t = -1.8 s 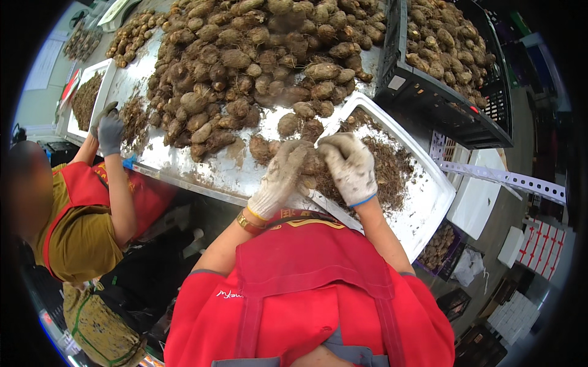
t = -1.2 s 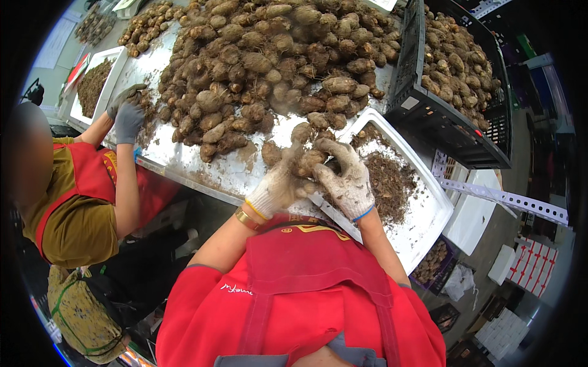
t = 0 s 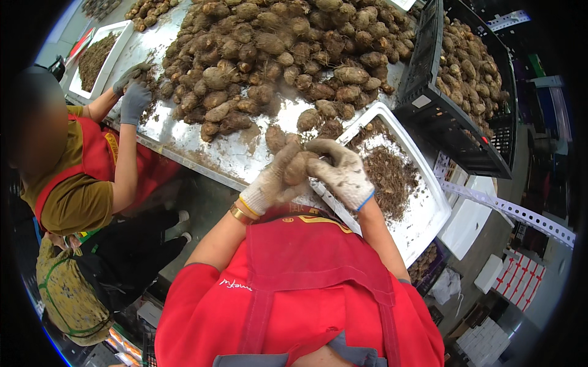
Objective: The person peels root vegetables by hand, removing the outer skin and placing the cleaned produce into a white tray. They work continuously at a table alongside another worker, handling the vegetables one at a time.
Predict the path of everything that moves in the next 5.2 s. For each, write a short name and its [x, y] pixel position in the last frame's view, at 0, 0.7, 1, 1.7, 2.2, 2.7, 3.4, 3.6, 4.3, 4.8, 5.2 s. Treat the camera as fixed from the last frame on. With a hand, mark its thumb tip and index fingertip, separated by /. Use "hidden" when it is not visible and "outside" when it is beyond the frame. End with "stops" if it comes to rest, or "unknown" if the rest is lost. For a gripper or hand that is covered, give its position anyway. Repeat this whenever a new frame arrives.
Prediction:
brown taro root: [299, 168] [299, 168] [286, 156] [171, 44] hidden hidden hidden hidden hidden hidden hidden
brown taro root: hidden hidden hidden hidden hidden [242, 53] [321, 128] [332, 132] [328, 158] [329, 160] [334, 159]
left hand: [286, 143]/[312, 159] [283, 136]/[310, 150] [280, 140]/[302, 155] [150, 39]/[169, 32] [245, 67]/[228, 75] [253, 61]/[240, 43] [311, 127]/[325, 125] [335, 143]/[333, 132] [328, 158]/[334, 142] stops
right hand: [310, 163]/[308, 145] [308, 167]/[307, 147] [322, 160]/[319, 148] [333, 167]/[328, 164] [332, 175]/[328, 172] [331, 170]/[326, 166] [323, 122]/[323, 96] [342, 121]/[331, 119] [337, 151]/[337, 125] [357, 156]/[346, 141] [369, 159]/[362, 148]

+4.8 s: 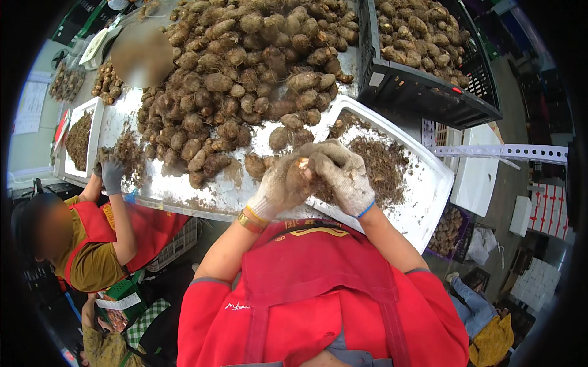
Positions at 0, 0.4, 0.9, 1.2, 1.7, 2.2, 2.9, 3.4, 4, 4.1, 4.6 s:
brown taro root: [301, 172] [306, 169] [301, 162] [303, 161] [306, 152] [304, 153] [308, 166] [309, 160] [158, 98] [105, 75] hidden
left hand: [301, 169]/[303, 155] [304, 172]/[303, 153] [280, 146]/[298, 151] [297, 164]/[288, 145] [285, 144]/[301, 138] [284, 147]/[305, 135] [294, 168]/[300, 145] [300, 156]/[309, 153] [147, 92]/[157, 84] [102, 85]/[112, 78] [199, 157]/[197, 153]
right hand: [318, 162]/[307, 150] [335, 160]/[328, 150] [313, 190]/[310, 178] [308, 168]/[316, 162] [307, 169]/[319, 159] [307, 176]/[322, 143] [317, 160]/[313, 153] [321, 165]/[324, 157] [347, 169]/[358, 143] [340, 172]/[351, 149] [348, 189]/[352, 174]

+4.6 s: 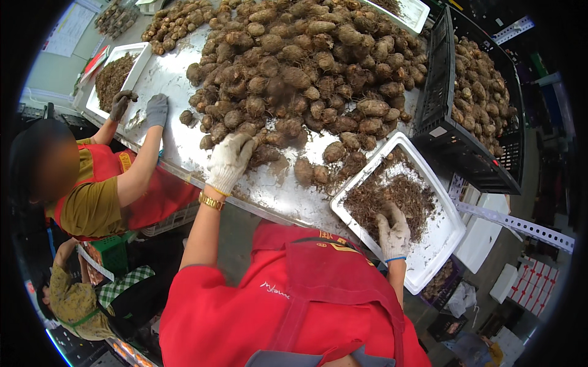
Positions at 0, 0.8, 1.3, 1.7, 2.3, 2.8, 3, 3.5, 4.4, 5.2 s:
brown taro root: hidden [286, 151] [312, 168] [332, 180] [343, 179] [353, 172] [352, 171] [355, 182] [348, 197] [366, 194]
left hand: [251, 142]/[249, 138] [286, 158]/[286, 154] [323, 205]/[327, 195] [323, 196]/[332, 186] [331, 187]/[327, 163] [338, 184]/[338, 157] [336, 182]/[337, 160] [352, 178]/[348, 166] [355, 202]/[355, 203] [350, 189]/[361, 172]
right hand: [381, 217]/[387, 204] [320, 192]/[330, 174] [326, 191]/[328, 174] [343, 183]/[335, 171] [347, 171]/[338, 167] [375, 180]/[375, 168] [376, 179]/[375, 172] [367, 183]/[376, 170] [352, 194]/[361, 178] [381, 193]/[375, 187]

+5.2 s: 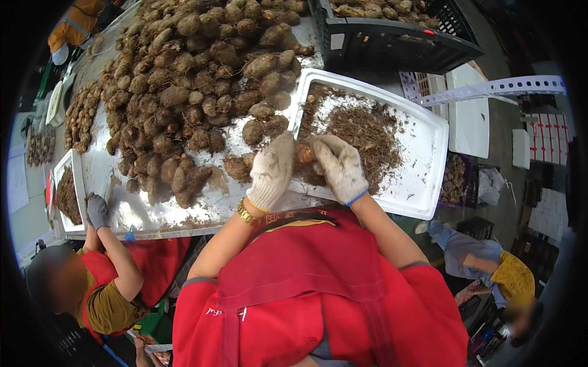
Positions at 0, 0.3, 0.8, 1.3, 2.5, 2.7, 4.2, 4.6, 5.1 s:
brown taro root: [304, 154] [310, 163] [307, 164] [303, 174] [305, 134] [298, 138] [290, 145] [293, 153] [290, 165]
left hand: [288, 158]/[288, 136] [298, 164]/[300, 144] [290, 138]/[298, 129] [294, 146]/[300, 132] [302, 145]/[297, 121] [297, 146]/[295, 127] [291, 157]/[287, 140] [301, 164]/[295, 146] [295, 169]/[299, 162]
right hand: [314, 146]/[309, 142] [324, 147]/[317, 152] [310, 147]/[304, 129] [309, 156]/[301, 152] [311, 147]/[324, 125] [315, 143]/[314, 133] [299, 150]/[298, 132] [331, 127]/[327, 126] [329, 142]/[326, 139]

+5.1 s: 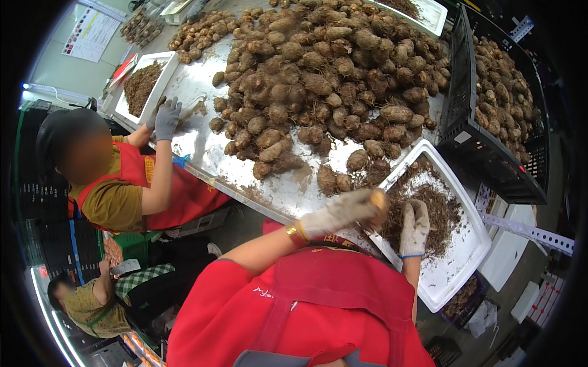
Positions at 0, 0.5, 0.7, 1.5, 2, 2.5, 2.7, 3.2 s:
brown taro root: [375, 206] [273, 75] hidden hidden hidden hidden hidden hidden
large brown taro root: hidden hidden hidden [305, 127] [371, 177] [371, 180] [376, 183] [369, 180]
left hand: [380, 212]/[381, 207] [278, 80]/[277, 78] [302, 120]/[293, 105] [308, 124]/[301, 112] [344, 163]/[363, 164] [367, 181]/[371, 169] [371, 188]/[377, 175] [364, 173]/[368, 173]
right hand: [408, 206]/[406, 202] [409, 210]/[417, 197] [403, 217]/[411, 203] [390, 218]/[396, 203] [374, 190]/[392, 167] [373, 204]/[392, 182] [385, 193]/[394, 176] [394, 204]/[392, 199]

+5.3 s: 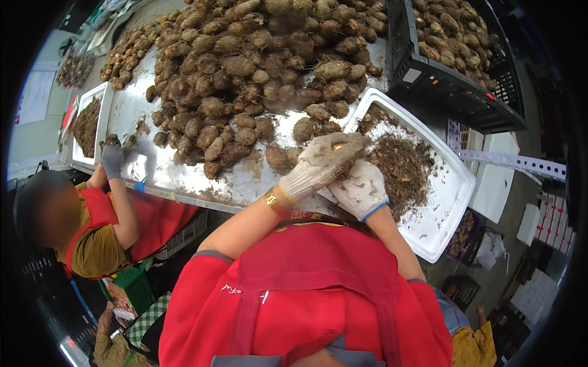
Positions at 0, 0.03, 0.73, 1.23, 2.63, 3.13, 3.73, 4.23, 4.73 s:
large brown taro root: [344, 158] [344, 156] [351, 146] [348, 160] [347, 160] [347, 168] [482, 88] hidden hidden
left hand: [356, 146]/[361, 146] [355, 145]/[363, 148] [354, 130]/[358, 117] [350, 147]/[357, 133] [332, 176]/[332, 170] [340, 167]/[343, 151] [318, 159]/[321, 161] [301, 136]/[306, 128] [318, 120]/[318, 106]
right hand: [327, 180]/[333, 163] [326, 182]/[331, 164] [328, 168]/[337, 155] [343, 168]/[355, 153] [347, 172]/[357, 157] [346, 167]/[356, 160] [452, 75]/[471, 68] [442, 83]/[444, 71] [374, 168]/[375, 153]

